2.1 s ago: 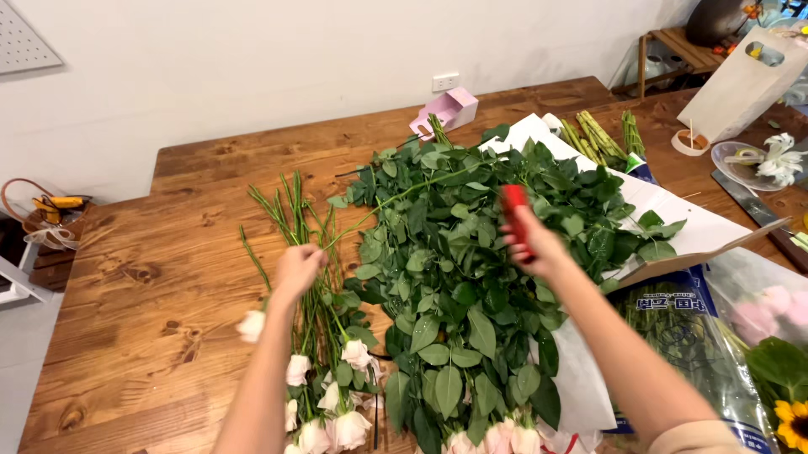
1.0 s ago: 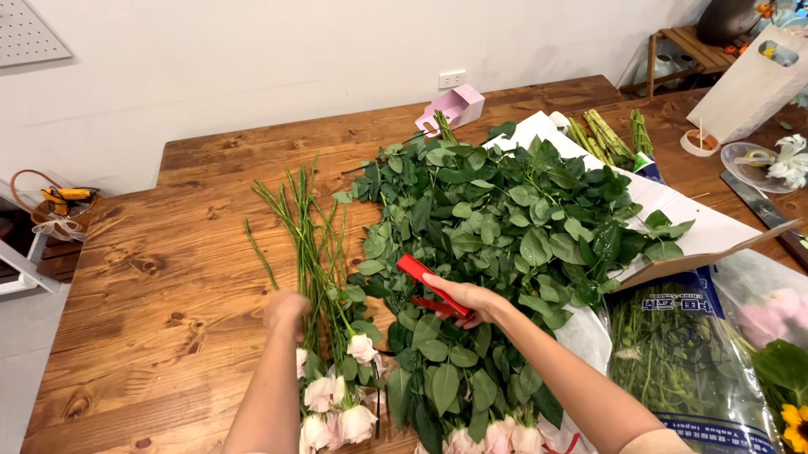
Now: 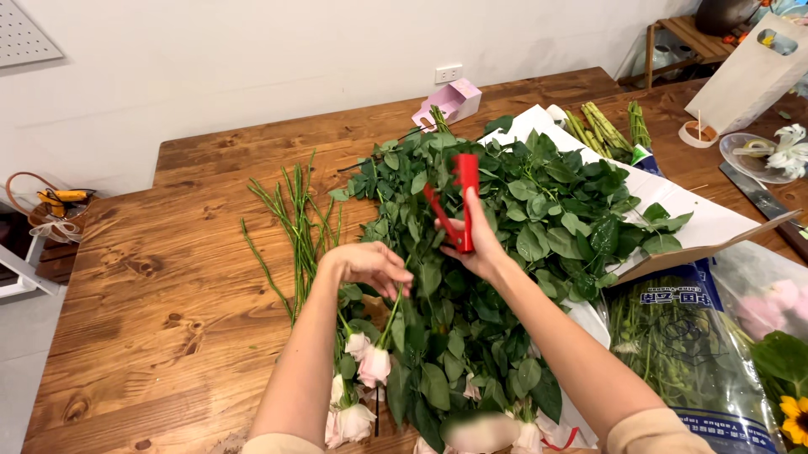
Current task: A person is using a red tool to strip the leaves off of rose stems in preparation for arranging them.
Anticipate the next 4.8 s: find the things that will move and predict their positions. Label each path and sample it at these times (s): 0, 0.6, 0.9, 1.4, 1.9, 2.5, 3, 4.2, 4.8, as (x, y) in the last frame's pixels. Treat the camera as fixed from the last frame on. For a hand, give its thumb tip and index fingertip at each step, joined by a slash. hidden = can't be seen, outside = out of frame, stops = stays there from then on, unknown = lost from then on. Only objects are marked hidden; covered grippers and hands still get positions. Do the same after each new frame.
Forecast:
red stem stripper tool: (462, 202) (476, 153) (506, 175) (458, 207) (436, 224) (488, 208) (482, 216) (529, 209) (535, 211)
pale pink rose: (414, 246) (433, 185) (444, 193) (482, 182) (491, 191) (452, 201) (452, 205) (410, 225) (409, 225)
left hand: (413, 280)/(409, 283) (392, 250)/(399, 244) (382, 213)/(381, 208) (396, 198)/(398, 195) (409, 212)/(413, 208) (372, 230)/(367, 230) (377, 229)/(374, 231) (321, 255)/(320, 256) (336, 247)/(337, 249)
right hand: (476, 184)/(434, 218) (497, 146)/(435, 168) (531, 161)/(471, 176) (456, 201)/(457, 226) (432, 209)/(430, 244) (488, 187)/(477, 218) (480, 195)/(472, 226) (533, 192)/(524, 223) (536, 191)/(524, 220)

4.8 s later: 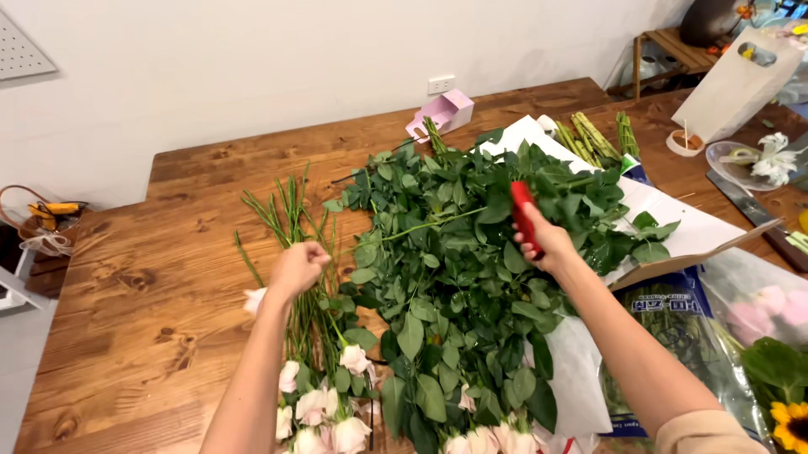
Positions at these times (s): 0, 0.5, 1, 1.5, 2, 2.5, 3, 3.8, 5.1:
red stem stripper tool: (525, 218) (503, 213) (524, 210) (504, 209) (436, 290) (440, 288) (470, 211) (457, 232) (484, 218)
pale pink rose: (401, 235) (394, 232) (368, 238) (340, 243) (309, 286) (309, 301) hidden hidden hidden
pale pink rose: hidden hidden hidden hidden hidden (452, 318) (445, 242) (405, 195) (446, 213)
left hand: (329, 258)/(330, 260) (393, 238)/(395, 238) (366, 238)/(369, 240) (352, 223)/(355, 224) (307, 245)/(306, 253) (303, 283)/(287, 277) (416, 228)/(419, 234) (409, 189)/(407, 186) (404, 239)/(405, 237)
right hand: (525, 199)/(514, 227) (500, 198)/(497, 224) (525, 190)/(512, 217) (510, 191)/(485, 233) (432, 281)/(446, 313) (435, 271)/(437, 296) (490, 186)/(443, 239) (464, 226)/(457, 247) (485, 206)/(470, 232)

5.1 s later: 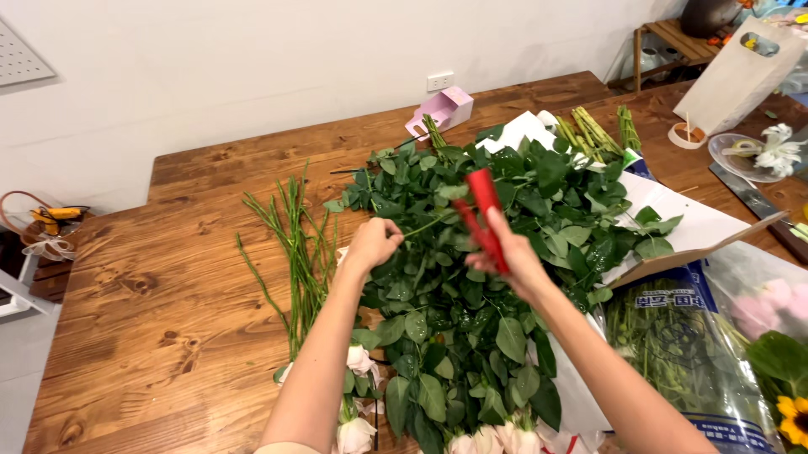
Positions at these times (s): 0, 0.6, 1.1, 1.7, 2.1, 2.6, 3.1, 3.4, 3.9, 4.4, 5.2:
red stem stripper tool: (486, 219) (433, 251) (454, 234) (514, 216) (445, 236) (517, 221) (498, 213) (454, 241) (448, 234) (479, 233) (454, 257)
pale pink rose: (448, 214) (461, 218) (467, 215) (420, 231) (430, 225) (396, 234) (349, 226) (305, 260) (312, 284) (314, 287) (317, 299)
left hand: (406, 240)/(407, 239) (405, 246)/(403, 245) (399, 246)/(400, 243) (344, 263)/(344, 262) (436, 235)/(436, 243) (350, 252)/(353, 267) (338, 241)/(347, 243) (301, 265)/(307, 272) (329, 274)/(339, 284) (333, 288)/(338, 296) (401, 310)/(399, 312)
right hand: (487, 207)/(472, 233) (431, 240)/(430, 264) (446, 220)/(444, 248) (514, 195)/(504, 225) (443, 219)/(444, 247) (510, 195)/(503, 227) (506, 194)/(473, 236) (458, 225)/(443, 268) (453, 220)/(424, 254) (487, 217)/(452, 252) (456, 242)/(441, 282)

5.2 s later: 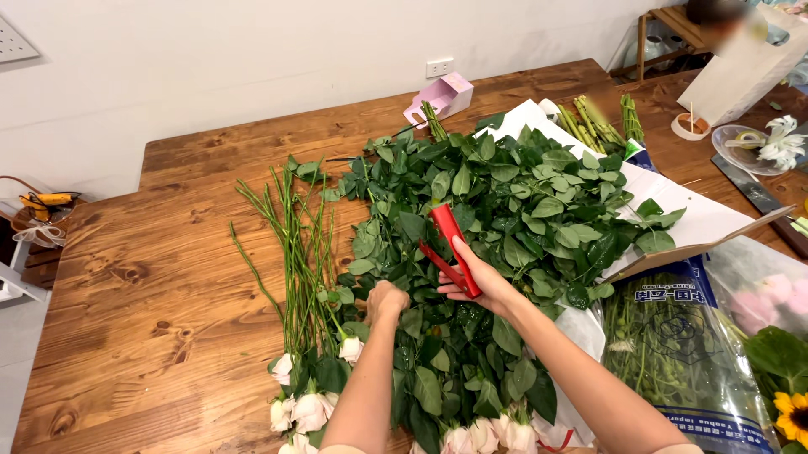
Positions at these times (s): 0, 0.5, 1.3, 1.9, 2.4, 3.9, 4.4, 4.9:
red stem stripper tool: (451, 250) (447, 254) (443, 234) (477, 213) (537, 176) (449, 265) (429, 256) (475, 231)
pale pink rose: (396, 300) (405, 297) (428, 295) (452, 255) (481, 214) (460, 225) (454, 226) (444, 230)
left hand: (397, 301)/(394, 303) (407, 298)/(393, 296) (423, 287)/(414, 282) (405, 212)/(407, 212) (420, 218)/(418, 220) (408, 269)/(406, 260) (404, 267)/(407, 267) (376, 272)/(376, 275)
right hand: (453, 235)/(438, 275) (447, 240)/(437, 280) (452, 218)/(417, 252) (495, 200)/(441, 235) (554, 176)/(496, 174) (447, 261)/(449, 293) (429, 256)/(432, 276) (471, 220)/(469, 247)

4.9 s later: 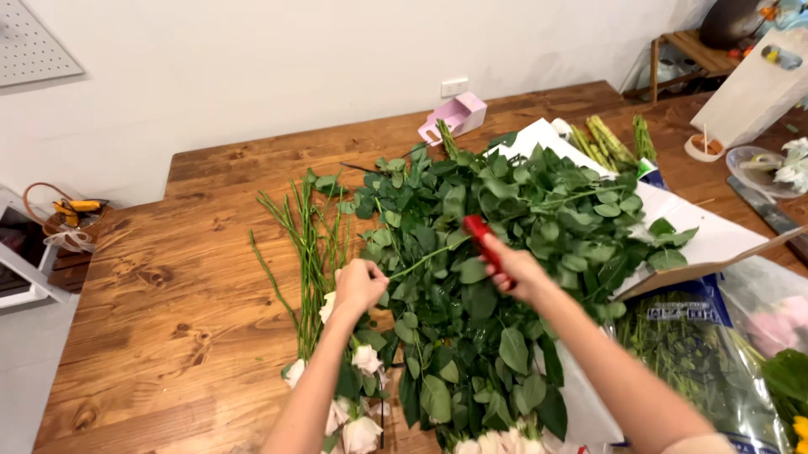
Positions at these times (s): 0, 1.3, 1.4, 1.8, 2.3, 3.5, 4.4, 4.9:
red stem stripper tool: (485, 245) (507, 232) (454, 248) (446, 255) (462, 248) (478, 248) (463, 263) (487, 241)
pale pink rose: (454, 243) (431, 240) (436, 244) (455, 238) (415, 250) (309, 287) hidden hidden
pale pink rose: hidden hidden hidden hidden hidden hidden (411, 300) (421, 241)
left hand: (387, 283)/(387, 285) (378, 271)/(386, 274) (402, 267)/(408, 269) (403, 267)/(410, 274) (383, 266)/(379, 283) (299, 254)/(309, 264) (415, 329)/(417, 327) (427, 240)/(413, 237)
right hand: (482, 233)/(479, 260) (506, 217)/(501, 246) (450, 238)/(451, 267) (444, 246)/(446, 274) (457, 233)/(454, 264) (482, 234)/(462, 272) (468, 250)/(447, 293) (494, 228)/(449, 253)

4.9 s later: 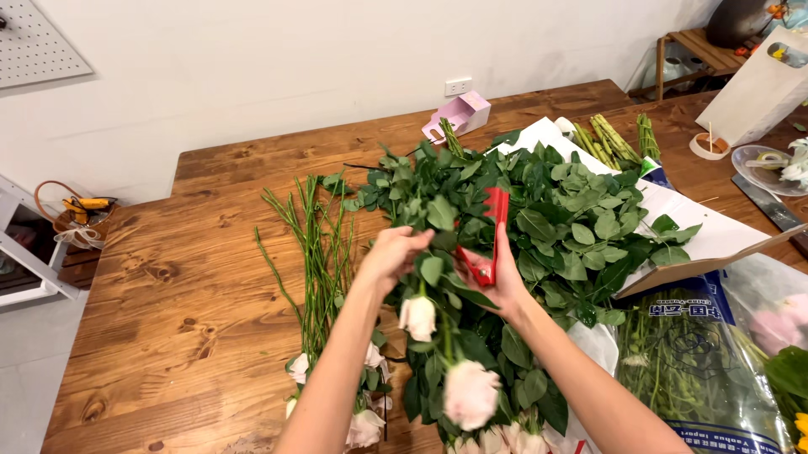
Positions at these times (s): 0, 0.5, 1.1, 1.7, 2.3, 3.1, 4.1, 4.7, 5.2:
red stem stripper tool: (492, 237) (497, 249) (482, 245) (503, 209) (504, 201) (451, 267) (468, 253) (488, 229) (476, 245)
pale pink rose: (427, 237) (401, 220) (396, 144) (465, 221) (468, 213) (452, 233) (440, 251) (432, 240) (439, 240)
large pale pink rose: (444, 296) (505, 308) (508, 325) stops
left hand: (433, 236)/(419, 233) (417, 221)/(418, 228) (406, 162)/(406, 167) (460, 234)/(456, 245) (442, 254)/(440, 251) (425, 277)/(424, 280) (392, 284)/(393, 291) (367, 276)/(370, 279) (379, 274)/(381, 274)
right hand: (500, 224)/(455, 250) (511, 236)/(474, 268) (474, 225)/(460, 266) (512, 197)/(475, 205) (512, 183)/(479, 199) (446, 258)/(450, 287) (462, 240)/(466, 267) (480, 214)/(477, 244) (471, 229)/(472, 257)

